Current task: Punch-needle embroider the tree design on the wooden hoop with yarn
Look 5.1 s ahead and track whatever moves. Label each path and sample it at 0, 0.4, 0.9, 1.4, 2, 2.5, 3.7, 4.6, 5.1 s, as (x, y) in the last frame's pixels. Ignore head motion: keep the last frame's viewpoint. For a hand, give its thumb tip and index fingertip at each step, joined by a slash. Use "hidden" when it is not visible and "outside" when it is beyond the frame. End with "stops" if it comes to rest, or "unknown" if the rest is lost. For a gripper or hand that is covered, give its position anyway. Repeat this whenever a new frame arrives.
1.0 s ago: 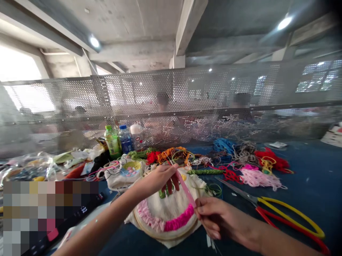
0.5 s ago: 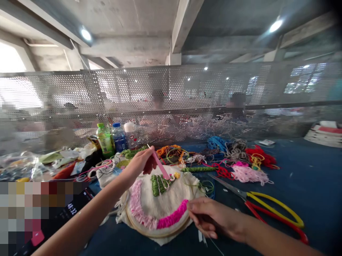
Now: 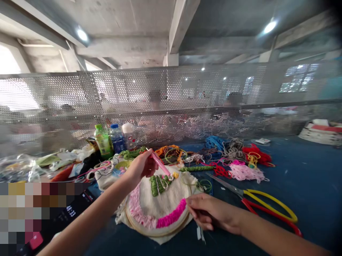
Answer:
pink punch needle: (160, 164) (166, 169) (167, 170) (170, 179) (170, 179) (171, 179) (175, 189) (172, 180) (172, 180)
thin wire threader: (200, 229) (213, 231) (189, 197) (184, 194) (183, 197) (185, 196) hidden hidden (185, 196)
left hand: (152, 149)/(156, 160) (160, 153)/(163, 164) (159, 156)/(163, 168) (163, 163)/(165, 173) (165, 164)/(166, 176) (163, 165)/(166, 175) (167, 172)/(171, 182) (164, 165)/(167, 176) (164, 166)/(167, 176)
right hand: (185, 202)/(195, 217) (184, 201)/(192, 212) (187, 195)/(191, 206) (187, 198)/(189, 206) (187, 200)/(191, 210) (187, 199)/(191, 210) (184, 204)/(187, 216) (187, 200)/(188, 207) (186, 199)/(188, 205)

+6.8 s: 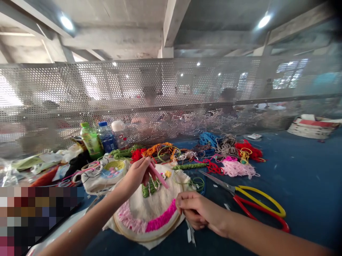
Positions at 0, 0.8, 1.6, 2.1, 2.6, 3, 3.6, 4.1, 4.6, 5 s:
pink punch needle: (158, 176) (159, 172) (167, 195) (165, 191) (146, 170) (144, 184) (170, 227) (169, 208) (164, 207) (158, 207)
thin wire threader: (174, 196) (176, 186) (176, 219) (174, 212) (181, 201) (186, 192) (194, 179) (183, 155) (198, 153) (172, 191)
left hand: (153, 159)/(155, 170) (153, 159)/(155, 169) (162, 170)/(163, 183) (161, 169)/(163, 183) (141, 150)/(143, 162) (154, 164)/(157, 172) (198, 208)/(192, 214) (182, 194)/(182, 201) (181, 202)/(177, 210) (167, 197)/(166, 203)
right hand: (178, 206)/(182, 211) (177, 194)/(179, 201) (172, 220)/(182, 228) (171, 211)/(180, 221) (173, 214)/(178, 225) (181, 184)/(178, 191) (194, 161)/(193, 159) (180, 185)/(180, 188) (186, 177)/(187, 184) (173, 192)/(172, 193)

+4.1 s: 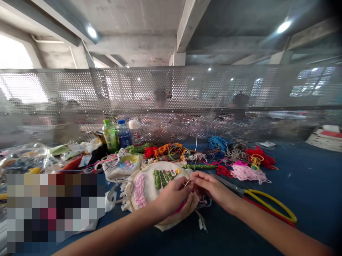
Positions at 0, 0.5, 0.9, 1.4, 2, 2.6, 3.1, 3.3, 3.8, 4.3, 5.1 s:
pink punch needle: (182, 198) (178, 195) (170, 196) (162, 206) (160, 209) hidden hidden hidden hidden hidden hidden
thin wire threader: (196, 153) (210, 152) (184, 184) (187, 181) (186, 183) (186, 186) (188, 187) (186, 184) (184, 191) (186, 189) (185, 187)
left hand: (194, 186)/(194, 193) (193, 192)/(189, 198) (179, 189)/(178, 194) (179, 181)/(181, 188) (181, 187)/(183, 197) (183, 191)/(178, 201) (184, 194)/(179, 203) (184, 192)/(179, 201) (183, 194)/(177, 203) (183, 195)/(181, 206) (181, 192)/(182, 202)
right hand: (192, 178)/(191, 182) (198, 171)/(198, 178) (185, 184)/(183, 187) (190, 177)/(190, 184) (190, 178)/(190, 185) (189, 180)/(191, 188) (182, 188)/(185, 197) (185, 180)/(187, 193) (185, 184)/(192, 196) (186, 183)/(193, 195) (188, 191)/(202, 214)

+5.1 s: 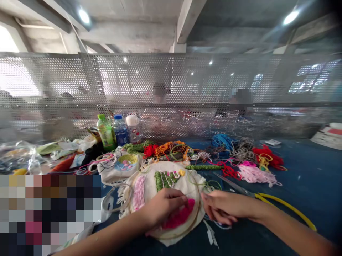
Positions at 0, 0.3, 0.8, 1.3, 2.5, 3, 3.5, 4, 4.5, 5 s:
left hand: (187, 200)/(187, 212) (190, 203)/(185, 214) (189, 202)/(186, 214) (189, 206)/(185, 220) (188, 207)/(184, 223) (190, 202)/(186, 214) (191, 207)/(184, 218) (192, 212)/(186, 217) stops
right hand: (196, 201)/(211, 226) (200, 201)/(193, 200) (195, 196)/(196, 205) (195, 200)/(195, 207) (193, 201)/(197, 208) (196, 198)/(198, 206) (199, 209)/(201, 211) (198, 214)/(198, 216) (197, 215)/(198, 217) (202, 206)/(205, 211)

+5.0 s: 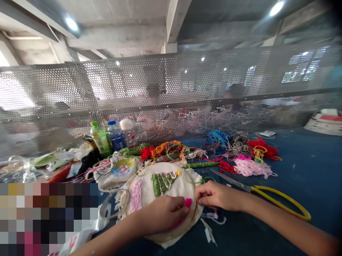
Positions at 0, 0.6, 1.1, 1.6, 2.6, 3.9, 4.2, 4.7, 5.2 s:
pink punch needle: hidden hidden hidden hidden (167, 250) (164, 190) (158, 184) (136, 165) (112, 152)
thin wire threader: hidden hidden (193, 204) (195, 201) (193, 190) hidden (172, 213) hidden hidden
left hand: (190, 209)/(185, 218) (189, 212)/(184, 220) (190, 209)/(183, 221) (187, 214)/(181, 225) (190, 220)/(188, 231) (158, 162)/(157, 168) (152, 155)/(152, 160) (136, 145)/(139, 145) (105, 137)/(107, 136)
right hand: (199, 204)/(202, 208) (194, 207)/(196, 213) (196, 203)/(201, 212) (200, 202)/(207, 206) (199, 186)/(199, 189) (175, 219)/(176, 222) (180, 239)/(181, 239) (190, 220)/(188, 224) (200, 196)/(201, 198)

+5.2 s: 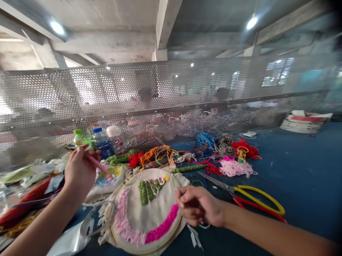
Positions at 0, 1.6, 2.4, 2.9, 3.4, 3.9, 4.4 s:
green yarn strand: (196, 185) (198, 188) (198, 188) (198, 188) (198, 188) (197, 185) (179, 181)
left hand: (88, 147)/(90, 146) (176, 216)/(176, 226) (168, 222)/(167, 225) (169, 220)/(167, 225) (170, 221)/(167, 226) (169, 215)/(166, 226) (167, 213)/(166, 221)
right hand: (184, 203)/(185, 205) (176, 207)/(173, 207) outside unknown

